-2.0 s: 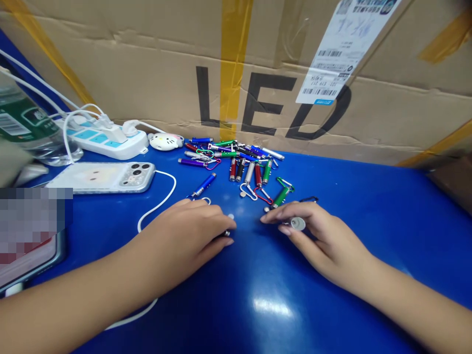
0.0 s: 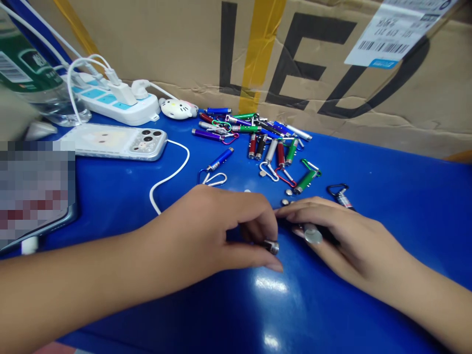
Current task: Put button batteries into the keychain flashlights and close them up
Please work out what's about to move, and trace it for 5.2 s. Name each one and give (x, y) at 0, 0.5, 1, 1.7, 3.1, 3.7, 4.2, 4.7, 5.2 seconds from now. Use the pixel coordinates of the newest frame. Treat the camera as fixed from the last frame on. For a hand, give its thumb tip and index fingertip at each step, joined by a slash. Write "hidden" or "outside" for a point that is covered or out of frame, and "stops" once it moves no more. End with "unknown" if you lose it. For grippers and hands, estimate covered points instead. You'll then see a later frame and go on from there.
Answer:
silver flashlight body: (310, 234) (312, 239) (309, 244) (303, 249) (301, 223) (295, 233) (296, 231) (294, 230) (290, 232)
small metal flashlight cap: (272, 247) (280, 241) (276, 244) (280, 243) (278, 266) (278, 233) (286, 231) stops
left hand: (278, 261)/(270, 244) (284, 256)/(282, 237) (284, 262)/(276, 240) (290, 262)/(280, 254) (283, 279)/(301, 271) (278, 236)/(280, 226) (291, 231)/(288, 222) (296, 240)/(286, 227) (289, 241)/(289, 233)
right hand: (300, 229)/(279, 222) (303, 235)/(281, 227) (300, 238)/(277, 233) (297, 245)/(275, 238) (302, 231)/(277, 218) (295, 238)/(275, 231) (299, 237)/(274, 230) (301, 234)/(282, 236) (298, 236)/(287, 240)

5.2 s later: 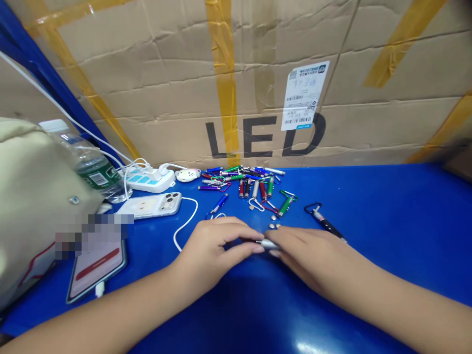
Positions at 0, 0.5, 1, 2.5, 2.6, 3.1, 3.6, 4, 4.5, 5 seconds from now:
silver flashlight body: (270, 245) (269, 246) (278, 246) (282, 239) (282, 238) (278, 244) (273, 240) (286, 225) (282, 238) (282, 240)
small metal flashlight cap: (259, 242) (259, 244) (258, 246) (258, 236) (258, 235) (258, 241) (258, 236) (240, 211) (259, 235) (259, 236)
left hand: (261, 247)/(263, 242) (265, 248)/(265, 243) (259, 248)/(265, 244) (254, 235)/(257, 237) (253, 233)/(255, 235) (256, 241)/(260, 244) (254, 236)/(257, 238) (243, 215)/(241, 216) (255, 235)/(256, 238) (257, 235)/(258, 239)
right hand: (274, 246)/(271, 252) (285, 244)/(274, 250) (274, 248)/(272, 251) (278, 238)/(273, 242) (278, 238)/(273, 241) (271, 238)/(275, 253) (272, 232)/(285, 258) (282, 224)/(279, 230) (275, 237)/(274, 245) (274, 237)/(273, 246)

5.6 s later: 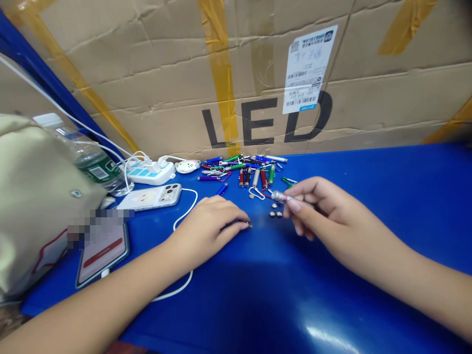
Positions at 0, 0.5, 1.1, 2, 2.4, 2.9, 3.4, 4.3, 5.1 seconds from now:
silver flashlight body: (286, 200) (297, 186) (295, 191) (277, 209) (277, 216) (278, 214) (326, 186) (289, 204) (285, 209)
button battery: (272, 213) (272, 213) (281, 202) (279, 206) (277, 205) (275, 207) hidden hidden hidden
button battery: (274, 206) hidden hidden hidden hidden hidden hidden (267, 199) hidden
left hand: (244, 222)/(249, 224) (281, 220)/(275, 215) (278, 216)/(277, 217) (271, 197)/(279, 201) (275, 204)/(272, 210) (270, 207)/(279, 195) (270, 211)/(283, 204) (266, 204)/(267, 202) (254, 196)/(245, 191)
right hand: (283, 198)/(279, 198) (295, 191)/(280, 183) (293, 195)/(286, 192) (270, 208)/(259, 206) (270, 215)/(263, 219) (273, 215)/(260, 213) (306, 191)/(304, 188) (278, 208)/(274, 208) (273, 212)/(266, 213)

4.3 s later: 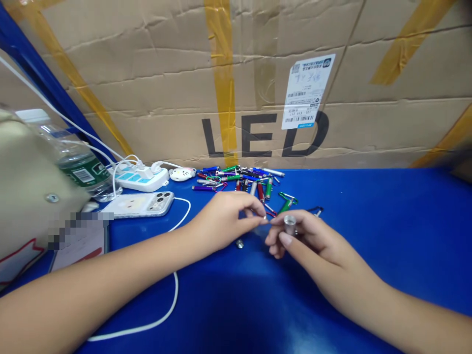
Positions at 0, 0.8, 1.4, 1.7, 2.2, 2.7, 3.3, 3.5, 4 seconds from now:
silver flashlight body: (290, 226) (284, 230) (283, 233) (283, 230) (283, 230) (280, 233) (282, 234) (283, 233) (282, 240)
small metal flashlight cap: (240, 244) (240, 244) (240, 244) (240, 244) (244, 236) (262, 208) (281, 226) (274, 227) (270, 238)
left hand: (264, 222)/(264, 220) (251, 211)/(242, 205) (281, 228)/(285, 221) (244, 249)/(252, 237) (242, 236)/(252, 241) (264, 216)/(270, 205) (279, 225)/(278, 218) (274, 233)/(285, 228) (270, 246)/(282, 247)
right hand: (278, 229)/(273, 228) (272, 233)/(264, 233) (267, 235)/(265, 241) (270, 233)/(262, 231) (270, 234)/(262, 232) (270, 238)/(262, 237) (274, 238)/(261, 234) (273, 238)/(260, 233) (274, 240)/(256, 243)

